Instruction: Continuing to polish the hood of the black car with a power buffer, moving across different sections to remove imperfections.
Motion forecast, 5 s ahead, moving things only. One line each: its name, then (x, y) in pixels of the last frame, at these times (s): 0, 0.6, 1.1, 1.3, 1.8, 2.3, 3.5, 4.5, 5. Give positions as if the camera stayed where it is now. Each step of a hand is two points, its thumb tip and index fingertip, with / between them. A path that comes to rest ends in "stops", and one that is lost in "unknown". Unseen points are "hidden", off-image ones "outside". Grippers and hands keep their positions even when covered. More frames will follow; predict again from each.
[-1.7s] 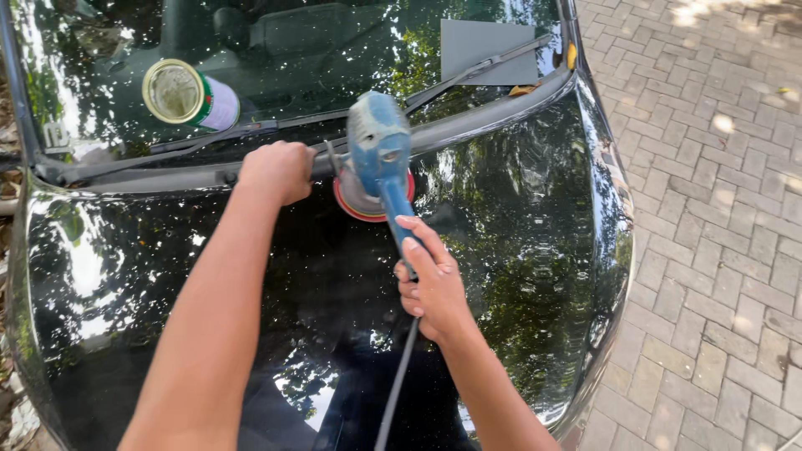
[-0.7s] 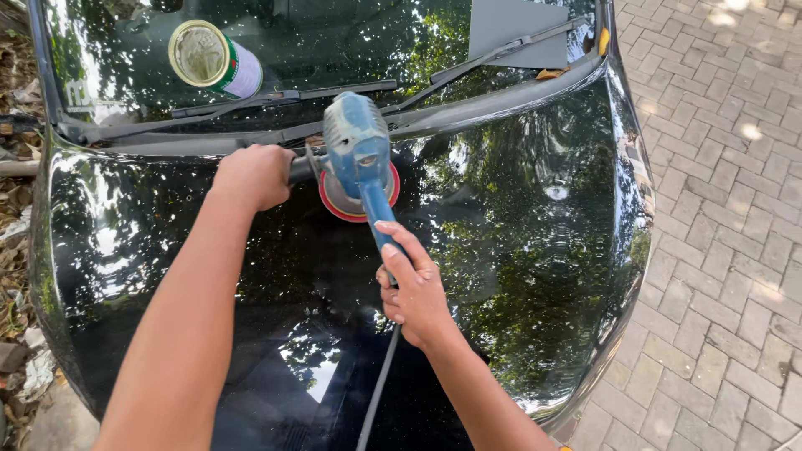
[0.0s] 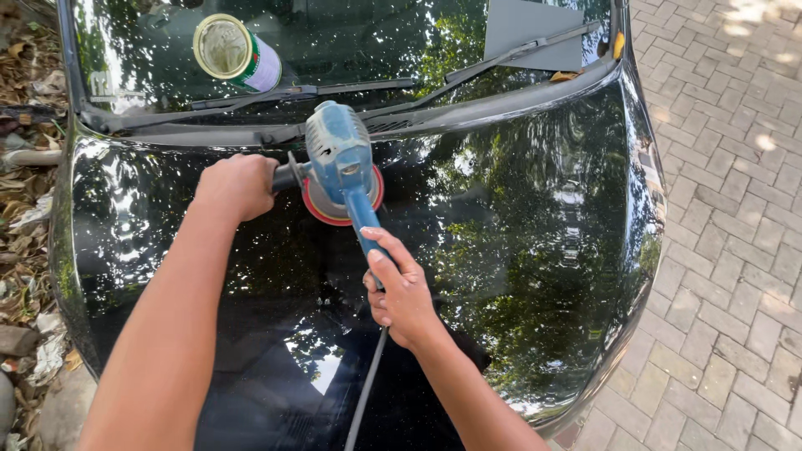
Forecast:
blue power buffer with red pad: (345, 175) (429, 165) (362, 189) (334, 197) (425, 190) (328, 213) (402, 219) (486, 228) (339, 235)
left hand: (274, 199)/(265, 188) (353, 172)/(346, 166) (287, 207)/(284, 199) (255, 223)/(257, 217) (343, 192)/(345, 186) (246, 238)/(254, 232) (312, 224)/(323, 216) (395, 208)/(405, 207) (253, 252)/(263, 245)
right hand: (374, 254)/(364, 233) (447, 244)/(441, 222) (391, 270)/(382, 247) (369, 279)/(359, 256) (442, 274)/(436, 249) (358, 299)/(349, 274) (416, 315)/(411, 286) (488, 323)/(486, 295) (361, 330)/(354, 301)

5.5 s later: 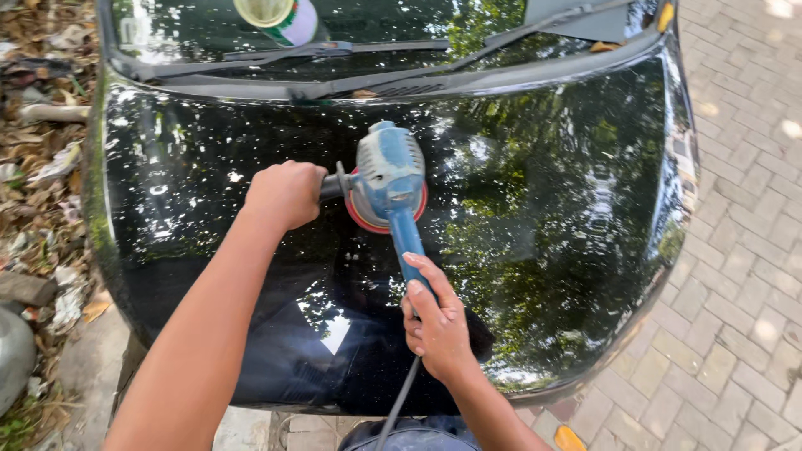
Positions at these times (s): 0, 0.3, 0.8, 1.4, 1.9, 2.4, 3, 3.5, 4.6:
blue power buffer with red pad: (392, 193) (494, 200) (457, 203) (388, 229) (538, 239) (362, 239) (466, 266) (518, 280) (542, 324)
left hand: (302, 204)/(314, 198) (404, 184)/(414, 181) (365, 199)/(378, 196) (302, 248)/(313, 237) (439, 216)/(449, 218) (279, 262)/(287, 254) (370, 264)/(379, 260) (418, 265)/(429, 264) (448, 308)/(457, 301)
right hand: (413, 287)/(406, 259) (498, 294)/(497, 269) (465, 302)/(463, 274) (422, 324)/(411, 297) (537, 338)/(538, 313) (399, 334)/(388, 308) (485, 370)/(481, 345) (524, 385)/(522, 363) (564, 432)/(563, 409)

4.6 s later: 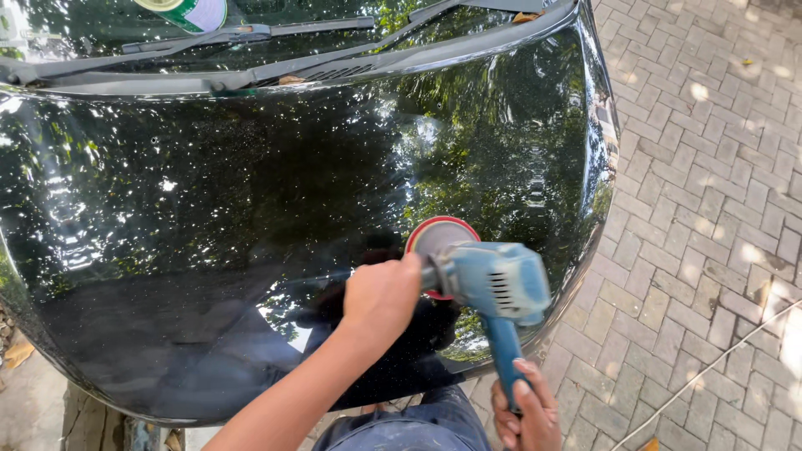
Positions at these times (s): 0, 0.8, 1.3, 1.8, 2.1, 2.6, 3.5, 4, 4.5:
blue power buffer with red pad: (485, 288) (210, 285) (423, 225) (425, 199) (256, 199) (358, 148) (258, 140) (311, 106) (439, 92)
left hand: (393, 287)/(401, 278) (144, 325)/(147, 327) (358, 214)/(341, 229) (362, 185)/(342, 196) (182, 203)/(171, 226) (297, 132)/(273, 144) (160, 163)/(174, 152) (219, 131)/(228, 123) (347, 93)/(353, 89)
right hand: (515, 385)/(513, 365) (298, 355)/(279, 338) (457, 324)/(451, 297) (452, 294)/(449, 268) (313, 279)/(299, 255) (392, 235)/(387, 208) (303, 220)/(294, 194) (349, 190)/(339, 164) (459, 172)/(457, 147)

